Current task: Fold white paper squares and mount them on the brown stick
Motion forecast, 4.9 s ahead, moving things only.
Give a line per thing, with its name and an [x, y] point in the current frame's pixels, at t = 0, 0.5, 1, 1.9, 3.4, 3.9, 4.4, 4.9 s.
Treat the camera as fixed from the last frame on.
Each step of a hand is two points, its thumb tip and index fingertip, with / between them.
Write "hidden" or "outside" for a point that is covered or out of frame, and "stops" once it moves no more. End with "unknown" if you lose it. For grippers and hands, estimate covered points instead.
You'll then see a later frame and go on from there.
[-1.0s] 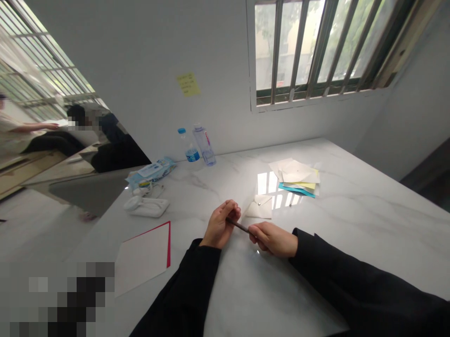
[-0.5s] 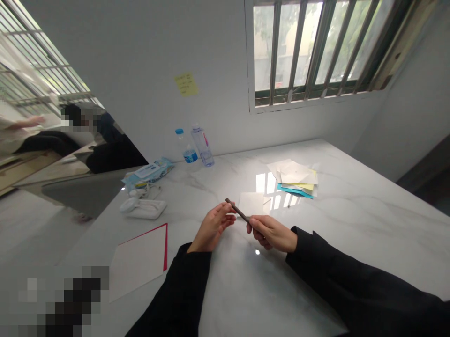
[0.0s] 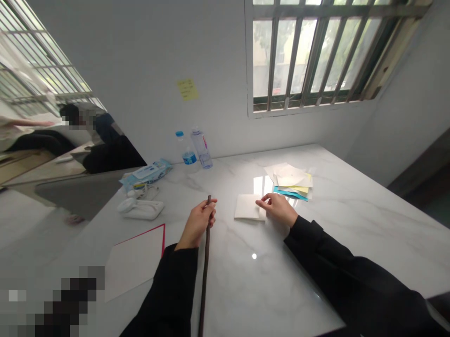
brown stick: [206, 262] [214, 281] stops
white paper square: [247, 207] [239, 210] [239, 211] [247, 214] [248, 214] [244, 220] [247, 212] [239, 215]
left hand: [218, 202]/[217, 201] [229, 198]/[233, 200] [244, 214]/[239, 204] [253, 223]/[251, 212] [238, 217]/[233, 197] [237, 213]/[239, 206] [238, 215]/[243, 201] [233, 202]/[232, 204]
right hand: [257, 200]/[262, 203] [252, 212]/[252, 213] [245, 218]/[247, 215] [249, 215]/[252, 218] [257, 204]/[253, 192] [253, 225]/[243, 199] [255, 207]/[250, 195] [252, 226]/[248, 190]

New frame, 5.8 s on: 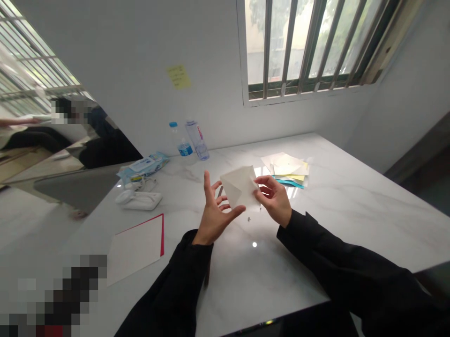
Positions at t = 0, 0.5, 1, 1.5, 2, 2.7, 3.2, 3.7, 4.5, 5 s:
white paper square: [240, 187] [242, 187] [237, 187] [238, 187] [237, 188] [237, 189] [237, 184] [237, 183] [236, 198] [235, 200]
left hand: [244, 206]/[207, 172] [236, 198]/[217, 174] [230, 192]/[219, 178] [229, 193]/[226, 190] [230, 200]/[232, 199] [242, 209]/[249, 203] [225, 191]/[220, 185] [222, 191]/[213, 188] [218, 190]/[222, 194] [215, 190]/[219, 203]
right hand: [254, 191]/[255, 185] [248, 197]/[254, 176] [248, 196]/[253, 181] [253, 193]/[258, 195] [253, 194]/[256, 191] [252, 198]/[255, 190] [256, 186]/[259, 189] [253, 187]/[256, 184] [252, 187]/[251, 196] [249, 189]/[248, 202]

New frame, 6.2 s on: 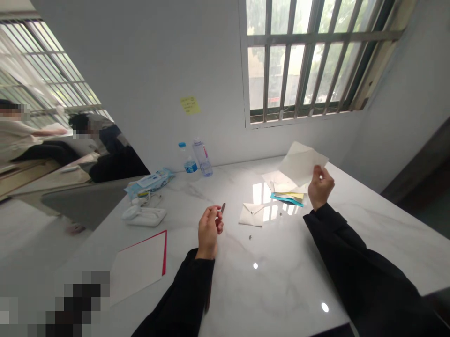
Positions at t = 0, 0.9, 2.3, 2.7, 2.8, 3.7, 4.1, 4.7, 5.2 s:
brown stick: [213, 262] [223, 206] [217, 254] [219, 262] [220, 263] [232, 267] stops
white paper square: [302, 164] [290, 182] [292, 185] stops
folded white paper square with pin: [251, 214] [251, 214] [259, 204] [258, 204] [258, 204] [253, 213] [247, 214] [244, 213] [240, 209]
left hand: [220, 207]/[220, 209] [231, 214]/[232, 216] [228, 211]/[230, 202] [235, 218]/[238, 204] [238, 218]/[239, 205] [254, 227]/[255, 214] [259, 233]/[259, 214] stops
right hand: [312, 167]/[306, 170] [277, 192]/[274, 186] [258, 207]/[256, 203] [258, 205]/[257, 203] [258, 203]/[257, 203] [264, 216]/[265, 218] [262, 219]/[264, 218] [261, 217]/[264, 217] [260, 215]/[255, 215]

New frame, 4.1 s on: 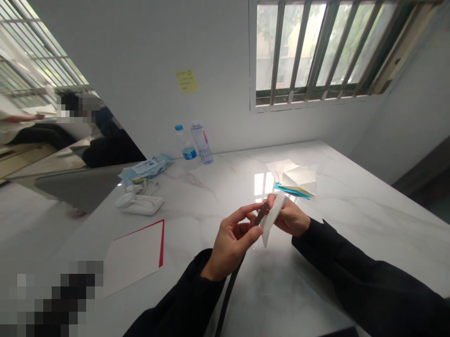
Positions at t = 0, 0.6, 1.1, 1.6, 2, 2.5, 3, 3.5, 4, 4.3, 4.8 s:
brown stick: [236, 271] [234, 271] [234, 271] [232, 272] [219, 267] [232, 266] [220, 261] [219, 263] [220, 252] [219, 242] [217, 237]
folded white paper square with pin: [273, 215] [271, 214] [268, 208] [265, 206] [237, 191] [239, 194] [225, 189] [244, 191] [252, 193] [249, 188] [241, 183]
left hand: [266, 228]/[265, 207] [264, 227]/[264, 207] [263, 226]/[261, 206] [261, 223]/[258, 209] [241, 207]/[234, 205] [244, 210]/[238, 207] [228, 201]/[226, 204] [242, 208]/[238, 212] [244, 213]/[245, 207] [242, 209]/[241, 205] [236, 205]/[235, 203]
right hand: [269, 212]/[270, 211] [269, 210]/[270, 210] [267, 209]/[260, 207] [262, 206]/[256, 204] [258, 203]/[251, 200] [234, 247]/[237, 256] [253, 236]/[252, 226] [265, 205]/[263, 203] [273, 198]/[260, 186] [273, 198]/[264, 199] [270, 204]/[258, 205]

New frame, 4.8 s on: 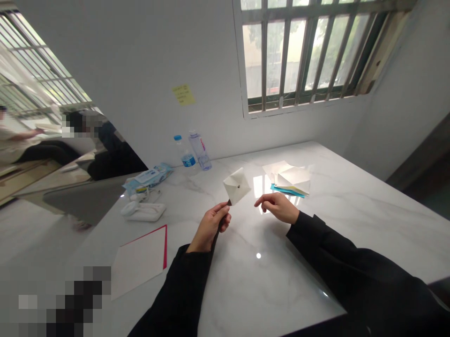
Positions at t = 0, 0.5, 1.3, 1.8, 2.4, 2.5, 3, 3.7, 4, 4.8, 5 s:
folded white paper square with pin: [237, 186] [245, 192] [241, 190] [239, 188] [237, 188] [237, 188] [236, 187] [239, 188] stops
left hand: [232, 208]/[232, 206] [237, 211]/[240, 211] [234, 207]/[232, 216] [229, 211]/[232, 214] [226, 213]/[230, 213] [226, 213]/[230, 213] [226, 214]/[230, 213] [228, 215]/[234, 213] stops
right hand: [265, 205]/[255, 207] [267, 201]/[256, 188] [266, 200]/[257, 186] [266, 202]/[257, 187] [266, 203]/[256, 189] [262, 211]/[252, 205] [259, 214]/[252, 216] [263, 205]/[258, 208] [261, 206]/[264, 211] [260, 202]/[260, 201] [261, 201]/[258, 186]

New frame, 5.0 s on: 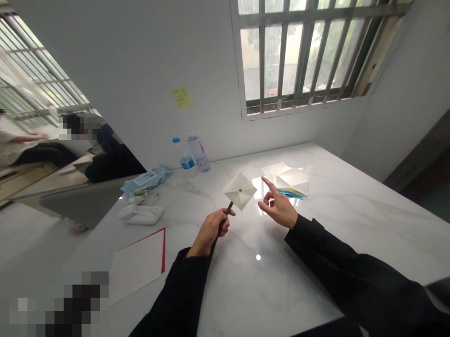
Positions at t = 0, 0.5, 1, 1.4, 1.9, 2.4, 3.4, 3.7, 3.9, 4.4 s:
brown stick: [217, 237] [217, 237] [218, 238] [216, 238] [215, 235] [214, 233] [228, 239] [232, 237] [231, 238] [243, 265]
folded white paper square with pin: [240, 191] [239, 190] [244, 193] [245, 196] [241, 193] [238, 191] [257, 202] [261, 197] [260, 200] [255, 202]
left hand: [228, 216]/[234, 215] [228, 216]/[233, 215] [230, 219]/[235, 218] [231, 218]/[236, 219] [226, 217]/[232, 217] [225, 216]/[230, 216] [242, 224]/[247, 223] [245, 224]/[250, 223] [245, 223]/[250, 224] [252, 234]/[255, 237]
right hand: [260, 203]/[257, 188] [261, 202]/[259, 191] [263, 200]/[261, 189] [266, 204]/[269, 210] [258, 213]/[257, 209] [259, 201]/[263, 175] [256, 200]/[260, 201] [257, 199]/[260, 202] [258, 198]/[261, 200] [256, 202]/[258, 204]

